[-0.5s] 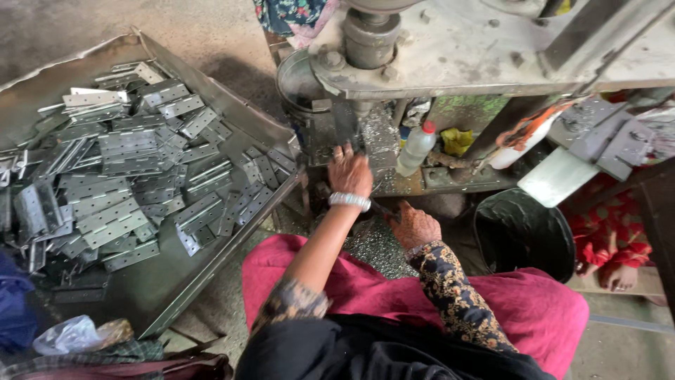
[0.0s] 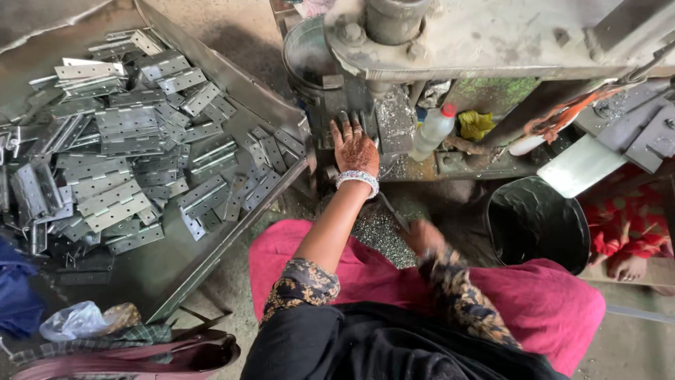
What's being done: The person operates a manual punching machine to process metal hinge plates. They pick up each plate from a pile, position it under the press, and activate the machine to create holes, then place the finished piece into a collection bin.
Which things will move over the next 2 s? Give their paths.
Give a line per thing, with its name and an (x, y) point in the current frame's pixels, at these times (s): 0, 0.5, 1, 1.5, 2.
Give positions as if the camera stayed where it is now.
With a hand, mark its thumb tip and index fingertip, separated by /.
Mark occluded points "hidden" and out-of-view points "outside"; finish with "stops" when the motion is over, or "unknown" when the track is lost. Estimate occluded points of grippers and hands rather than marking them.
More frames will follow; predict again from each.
bent metal lever handle: (393, 213) (394, 214) (391, 211) (397, 212) (392, 192)
left hand: (375, 139)/(358, 123) (374, 139)/(362, 121) (369, 135)/(362, 124) (364, 125)/(360, 117) (271, 181)/(252, 161)
right hand: (394, 225)/(412, 222) (390, 226)/(411, 225) (388, 226)/(406, 225) (397, 233)/(412, 236) (403, 195)/(417, 187)

